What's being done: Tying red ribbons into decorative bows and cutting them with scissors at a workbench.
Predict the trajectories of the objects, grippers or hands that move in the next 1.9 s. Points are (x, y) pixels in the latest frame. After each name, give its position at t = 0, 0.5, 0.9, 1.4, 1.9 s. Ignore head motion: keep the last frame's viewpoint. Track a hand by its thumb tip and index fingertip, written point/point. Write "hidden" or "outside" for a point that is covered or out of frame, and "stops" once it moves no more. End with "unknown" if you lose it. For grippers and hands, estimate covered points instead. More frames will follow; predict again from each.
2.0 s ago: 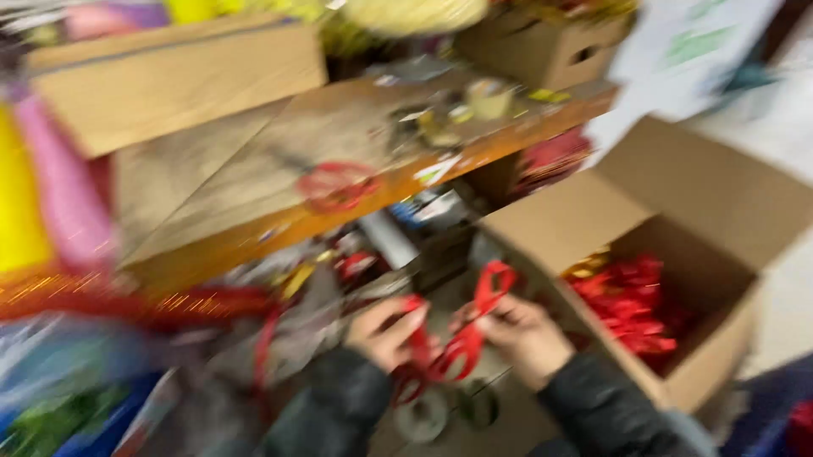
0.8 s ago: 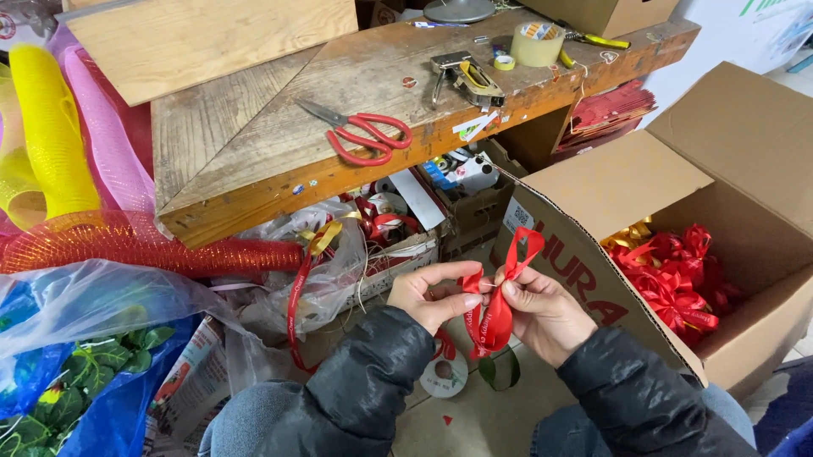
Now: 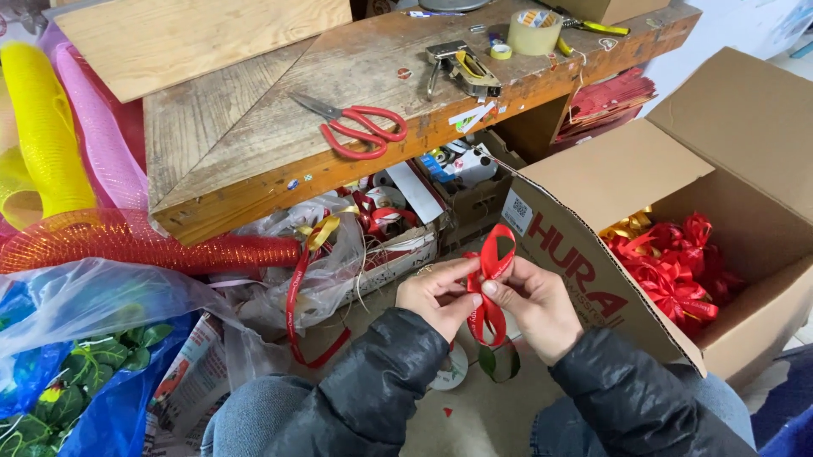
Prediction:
red ribbon bow: (489, 284) (497, 295) (514, 298) (526, 288) (509, 283)
left hand: (477, 297)/(477, 259) (480, 307)/(491, 264) (469, 285)/(466, 258) (471, 290)/(466, 275) (470, 289)/(472, 273)
right hand: (474, 277)/(477, 282) (478, 284)/(474, 281) (499, 298)/(492, 289) (516, 296)/(508, 281) (499, 287)/(496, 277)

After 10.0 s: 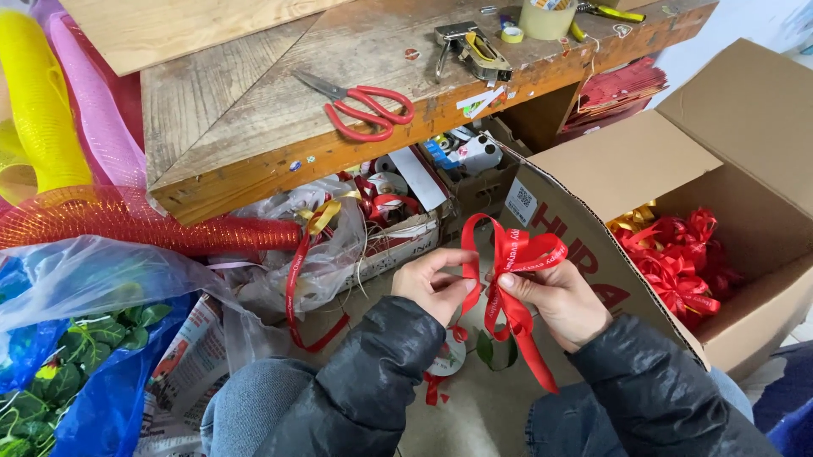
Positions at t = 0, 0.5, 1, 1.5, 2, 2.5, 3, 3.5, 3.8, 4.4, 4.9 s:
red ribbon bow: (512, 274) (512, 273) (511, 270) (503, 280) (763, 207) (471, 375) (488, 366) (506, 279) (511, 274) stops
left hand: (471, 279)/(474, 252) (472, 281)/(475, 252) (485, 285)/(482, 252) (477, 295)/(484, 256) (458, 295)/(472, 286) (441, 267)/(437, 242) (507, 302)/(524, 357) (446, 252)/(431, 245) (457, 273)/(445, 263) (474, 286)/(466, 250) (482, 288)/(476, 251)
right hand: (500, 279)/(493, 259) (493, 277)/(491, 259) (488, 274)/(485, 265) (474, 281)/(474, 268) (788, 174)/(800, 176) (482, 396)/(474, 385) (471, 378)/(431, 334) (485, 287)/(484, 282) (496, 276)/(494, 263) (499, 266)/(489, 259) (499, 269)/(494, 264)

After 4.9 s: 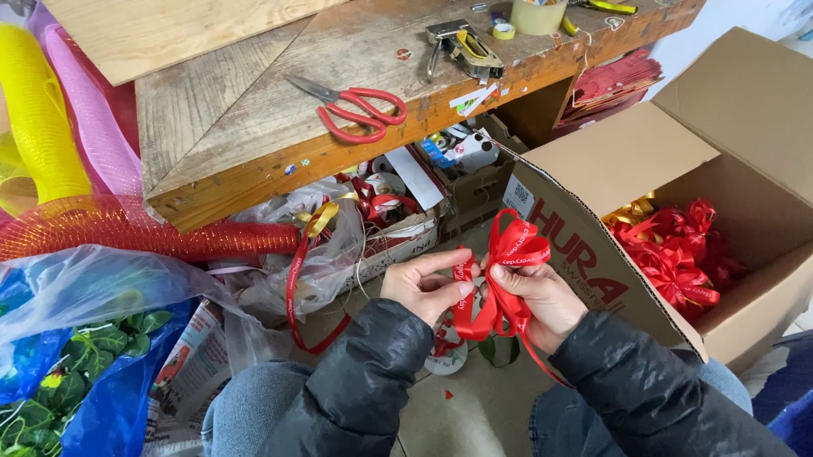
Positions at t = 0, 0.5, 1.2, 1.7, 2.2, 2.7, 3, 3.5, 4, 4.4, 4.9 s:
red ribbon bow: (506, 270) (495, 274) (510, 285) (535, 287) (516, 273) (502, 271) (509, 272) (498, 275) (523, 253) (697, 215) (472, 368)
left hand: (475, 285)/(468, 249) (471, 290)/(469, 255) (457, 279)/(451, 251) (457, 277)/(458, 258) (459, 284)/(461, 253) (467, 287)/(470, 256) (463, 286)/(465, 250) (470, 291)/(480, 253) (458, 295)/(460, 238) (437, 290)/(455, 267) (438, 220)/(462, 214)
right hand: (491, 266)/(487, 261) (466, 267)/(468, 274) (492, 289)/(487, 277) (506, 289)/(495, 268) (499, 273)/(499, 274) (481, 276)/(482, 275) (489, 271)/(492, 271) (468, 281)/(476, 272) (502, 250)/(503, 242) (665, 211)/(672, 197) (471, 393)/(462, 392)

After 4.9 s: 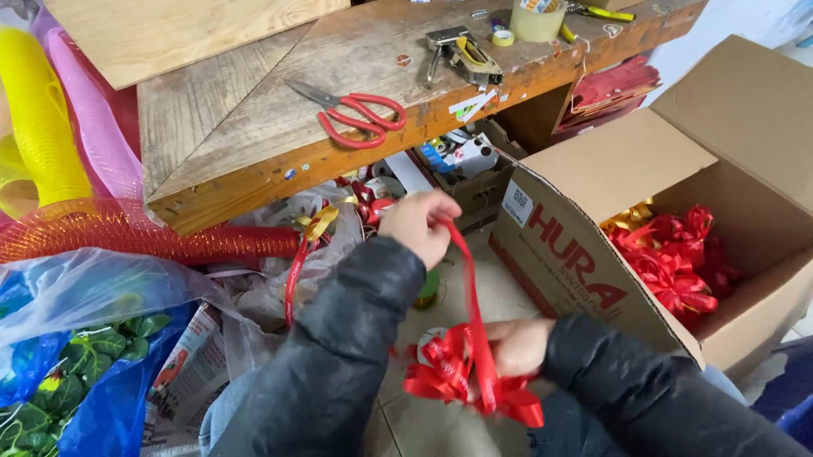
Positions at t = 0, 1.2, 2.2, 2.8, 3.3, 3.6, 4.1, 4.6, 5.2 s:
red ribbon bow: (467, 376) (501, 268) (513, 262) (510, 265) (500, 271) (502, 276) (497, 275) (479, 268) (358, 245)
left hand: (434, 226)/(459, 220) (444, 243)/(436, 234) (464, 279)/(457, 234) (467, 285)/(461, 246) (471, 290)/(474, 251) (481, 281)/(488, 251) (488, 281)/(467, 273) (473, 275)/(462, 264) (369, 234)/(362, 236)
right hand: (466, 401)/(458, 399) (476, 266)/(479, 250) (499, 255)/(496, 242) (492, 260)/(493, 241) (473, 267)/(475, 257) (466, 275)/(474, 254) (467, 279)/(475, 263) (465, 265)/(470, 262) (480, 264)/(480, 255)

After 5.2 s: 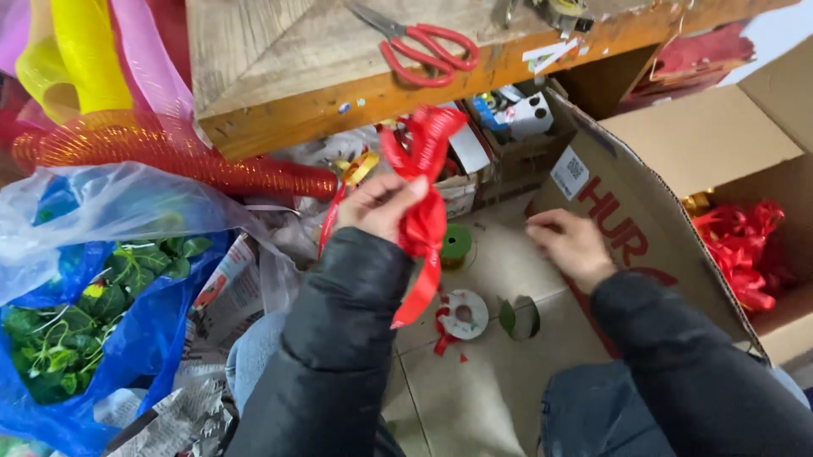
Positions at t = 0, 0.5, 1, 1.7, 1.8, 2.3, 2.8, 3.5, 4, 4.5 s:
red ribbon bow: (422, 190) (390, 196) (415, 190) (371, 176) (366, 174) (365, 171) (340, 172) (364, 169) (454, 223) (477, 223)
red-handled scissors: (417, 47) (417, 47) (417, 47) (411, 52) (424, 61) (492, 315) (491, 194) (425, 35) stops
gold twist tie: hidden hidden (476, 173) hidden hidden hidden hidden (384, 116) (479, 272) (516, 213)
left hand: (436, 180)/(427, 181) (402, 190)/(385, 191) (435, 184)/(421, 181) (377, 167)/(375, 174) (370, 168)/(368, 173) (369, 169)/(367, 165) (340, 164)/(343, 169) (365, 169)/(363, 168) (455, 221)/(450, 219) (506, 228)/(489, 221)
right hand: (531, 230)/(532, 221) (443, 246)/(455, 239) (473, 177)/(484, 156) (439, 72)/(440, 46) (442, 90)/(451, 80) (526, 322)/(466, 333) (470, 194)/(475, 198) (450, 183)/(420, 205) (480, 291)/(498, 299) (545, 209)/(529, 213)

